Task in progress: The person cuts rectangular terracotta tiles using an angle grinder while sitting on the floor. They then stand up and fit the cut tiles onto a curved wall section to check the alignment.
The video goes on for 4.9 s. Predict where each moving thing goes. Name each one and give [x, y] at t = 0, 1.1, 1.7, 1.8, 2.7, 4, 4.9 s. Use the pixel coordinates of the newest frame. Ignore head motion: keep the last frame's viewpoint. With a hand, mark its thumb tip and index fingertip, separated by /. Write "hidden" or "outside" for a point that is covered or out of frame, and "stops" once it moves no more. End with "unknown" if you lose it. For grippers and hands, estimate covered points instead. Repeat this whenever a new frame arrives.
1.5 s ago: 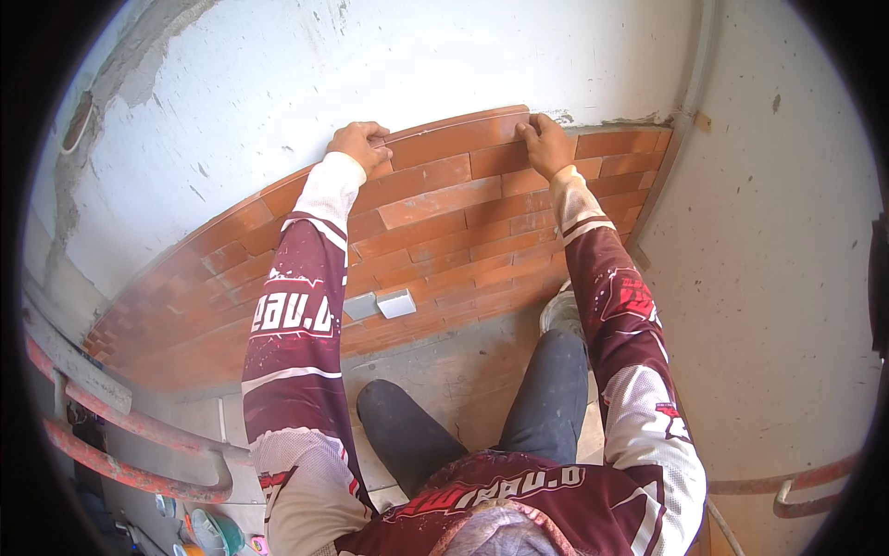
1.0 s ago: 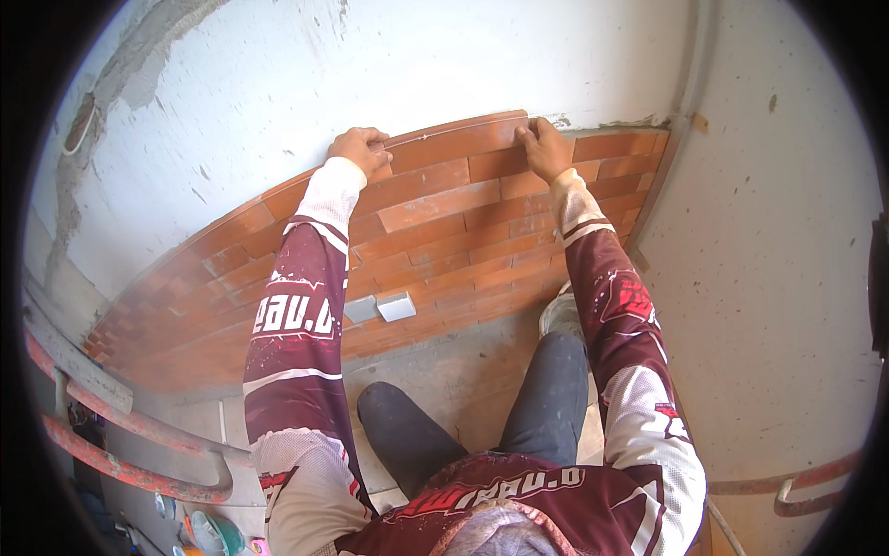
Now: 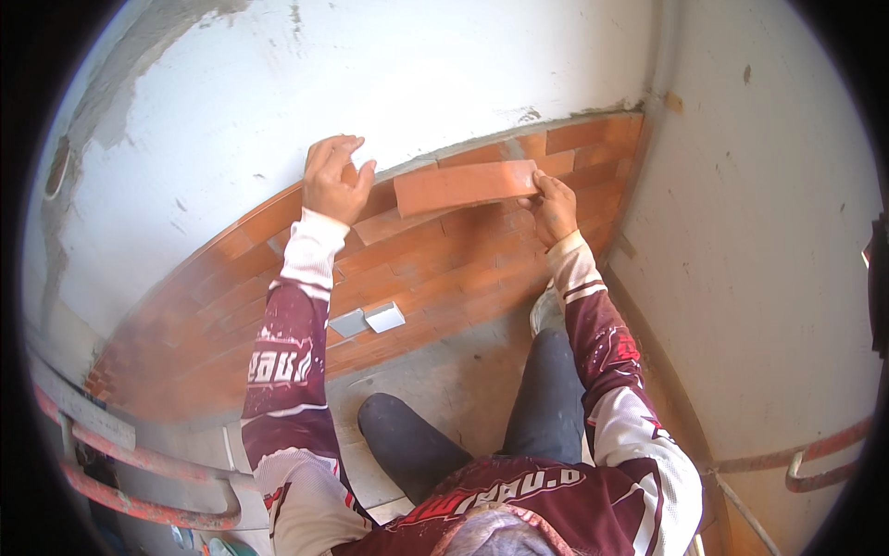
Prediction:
long rectangular terracotta tile: [465, 185] [529, 315] [521, 349] [511, 367] [469, 380] hidden hidden
left hand: [372, 164]/[361, 138] [490, 342]/[519, 361] [500, 377]/[503, 389] [485, 390]/[482, 402] [430, 375]/[431, 364] outside unknown
right hand: [540, 173]/[530, 174] [551, 433]/[564, 433] outside outside outside unknown

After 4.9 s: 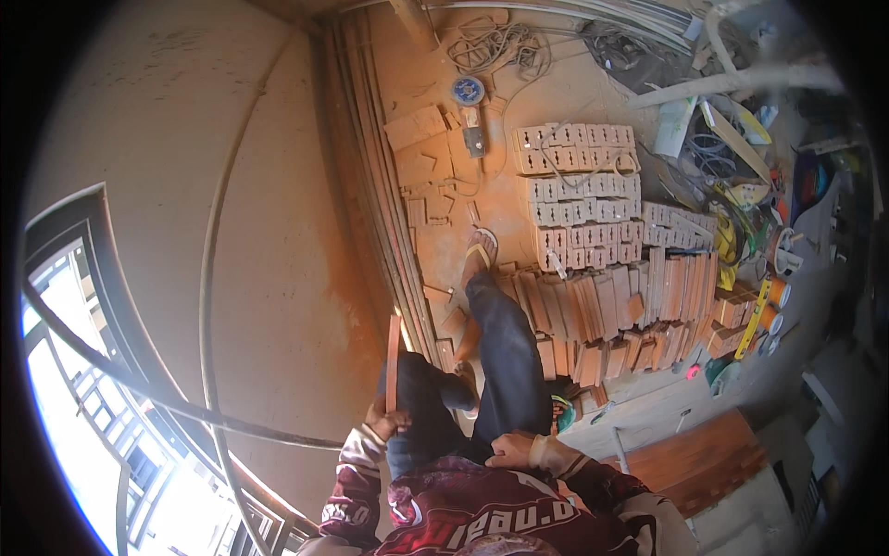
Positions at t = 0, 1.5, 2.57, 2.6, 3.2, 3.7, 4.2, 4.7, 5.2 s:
long rectangular terracotta tile: [393, 364] [416, 119] stops
red angle grinder with blue disc: [472, 122] [457, 94] [427, 86] [426, 86] [442, 87] [442, 84] [434, 85] [465, 92] [486, 102]
left hand: [403, 415]/[398, 396] [458, 133]/[442, 114] [435, 136]/[433, 123] [436, 136]/[433, 123] [447, 133]/[443, 122] [445, 126]/[446, 122] [439, 127]/[443, 126] [418, 169]/[415, 148] [416, 153]/[401, 129]
right hand: [486, 465]/[503, 458] [448, 102]/[456, 95] [450, 77]/[417, 83] [449, 77]/[416, 83] [466, 80]/[431, 85] [462, 75]/[434, 83] [439, 80]/[435, 89] [451, 99]/[460, 94] [478, 116]/[497, 102]

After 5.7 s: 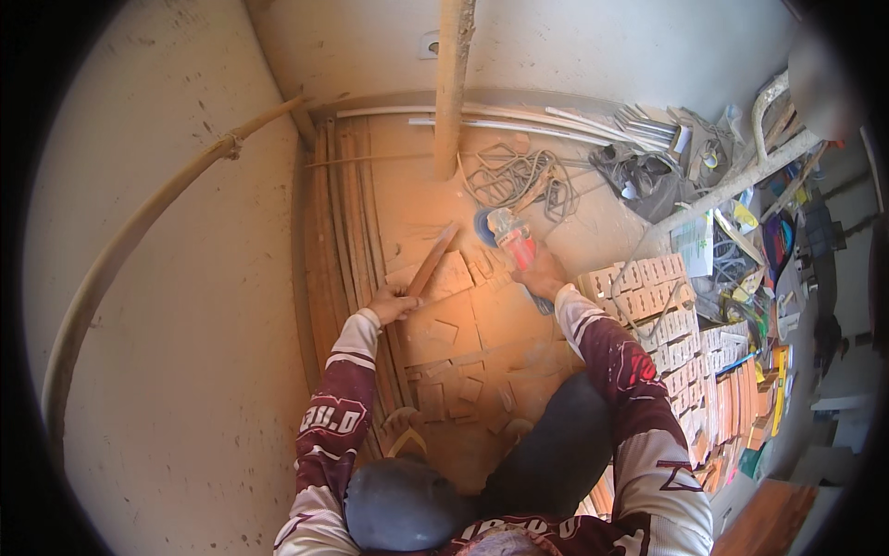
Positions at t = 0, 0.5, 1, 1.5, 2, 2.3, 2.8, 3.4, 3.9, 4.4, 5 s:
long rectangular terracotta tile: [431, 263] [425, 270] [417, 273] [416, 270] [417, 271] [411, 275] [412, 275] [416, 272] [412, 278] stops
red angle grinder with blue disc: [518, 249] [496, 253] [481, 254] [483, 250] [485, 251] [479, 254] [482, 249] [485, 246] [475, 259] [477, 254] [470, 257]
left hand: [419, 301]/[415, 300] [410, 301]/[401, 297] [402, 300]/[392, 298] stops
right hand: [516, 273]/[534, 245] [502, 279]/[511, 242] [492, 280]/[495, 239] [494, 277]/[498, 241] [495, 276]/[499, 243] [492, 279]/[498, 246] [495, 276]/[501, 243] [496, 274]/[501, 241] [489, 284]/[492, 248] stops

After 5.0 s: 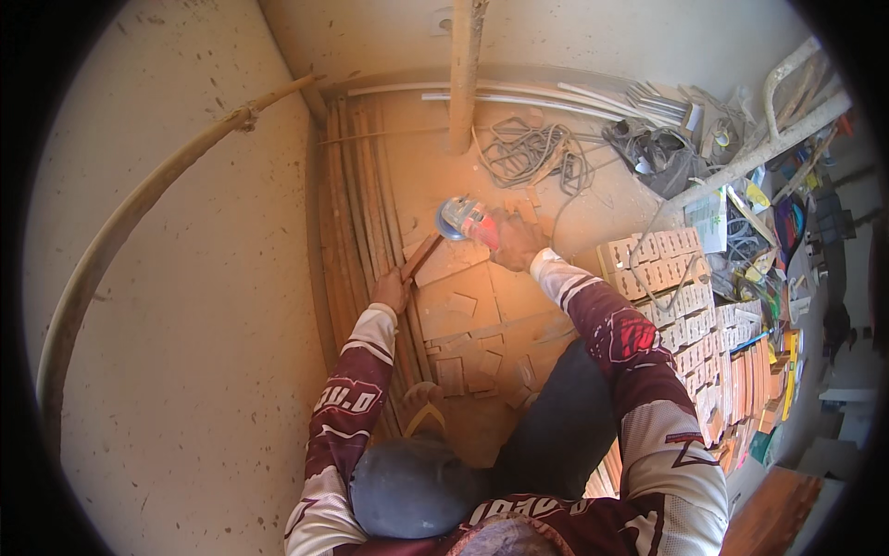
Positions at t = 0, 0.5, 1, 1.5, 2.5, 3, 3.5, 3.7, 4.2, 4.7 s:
long rectangular terracotta tile: [422, 256] [421, 257] [421, 256] [424, 252] [424, 256] [430, 249] [436, 265] [449, 262] [468, 276] [468, 276]
red angle grinder with blue disc: [482, 228] [481, 233] [478, 235] [487, 222] [486, 230] [508, 212] [516, 199] [522, 202] [510, 205] [540, 214]
left hand: [409, 279]/[400, 276] [408, 278]/[399, 275] [409, 279]/[400, 275] [408, 278]/[398, 275] [411, 280]/[402, 277] [412, 285]/[405, 285] [423, 312]/[401, 278] [447, 321]/[422, 283] [489, 548]/[521, 548] [645, 452]/[673, 460]
right hand: [497, 252]/[500, 220] [497, 254]/[496, 222] [493, 259]/[492, 221] [499, 249]/[504, 215] [499, 253]/[503, 220] [513, 240]/[519, 210] [513, 228]/[533, 202] [519, 230]/[537, 206] [511, 233]/[528, 208] [526, 218]/[519, 201]

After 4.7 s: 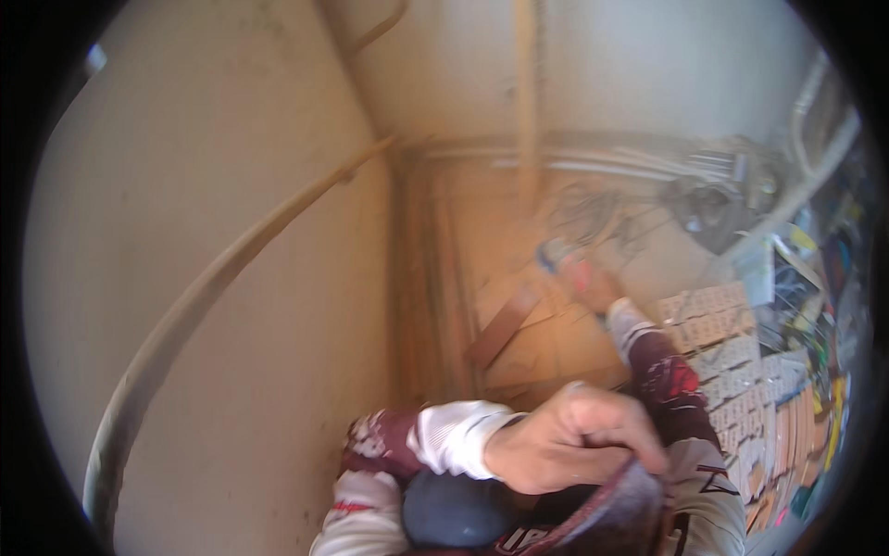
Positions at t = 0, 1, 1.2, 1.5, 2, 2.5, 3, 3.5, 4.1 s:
long rectangular terracotta tile: [501, 328] [495, 325] [492, 326] [478, 314] [476, 319] [479, 316] [479, 317] [480, 315] [474, 323]
red angle grinder with blue disc: [576, 272] [566, 271] [560, 273] [539, 286] [533, 290] [536, 287] [537, 285] [538, 285] [527, 297]
left hand: [623, 465]/[652, 474] [484, 369]/[461, 342] [475, 366]/[457, 343] [464, 353]/[458, 343] stops
right hand: [563, 276]/[558, 261] [568, 295]/[581, 265] [564, 298]/[575, 269] [548, 306]/[552, 271] [545, 313]/[546, 273] [546, 308]/[552, 276] [544, 301]/[550, 273] [548, 307]/[552, 273] [540, 318]/[544, 287]

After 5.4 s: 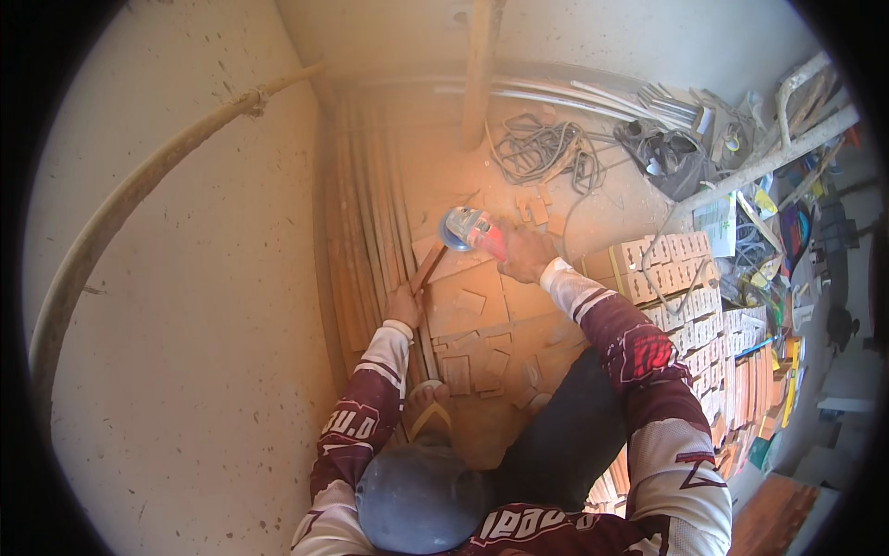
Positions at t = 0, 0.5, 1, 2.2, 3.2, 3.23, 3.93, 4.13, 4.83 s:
red angle grinder with blue disc: [488, 238] [483, 243] [481, 244] [482, 243] [493, 232] [493, 232] [493, 233] [497, 229] [504, 224]
right hand: [501, 265]/[503, 227] [501, 270]/[502, 232] [499, 270]/[498, 232] [499, 268]/[497, 228] [506, 258]/[506, 220] [507, 258]/[507, 219] [509, 257]/[506, 222] [507, 254]/[506, 215] [515, 247]/[514, 214]

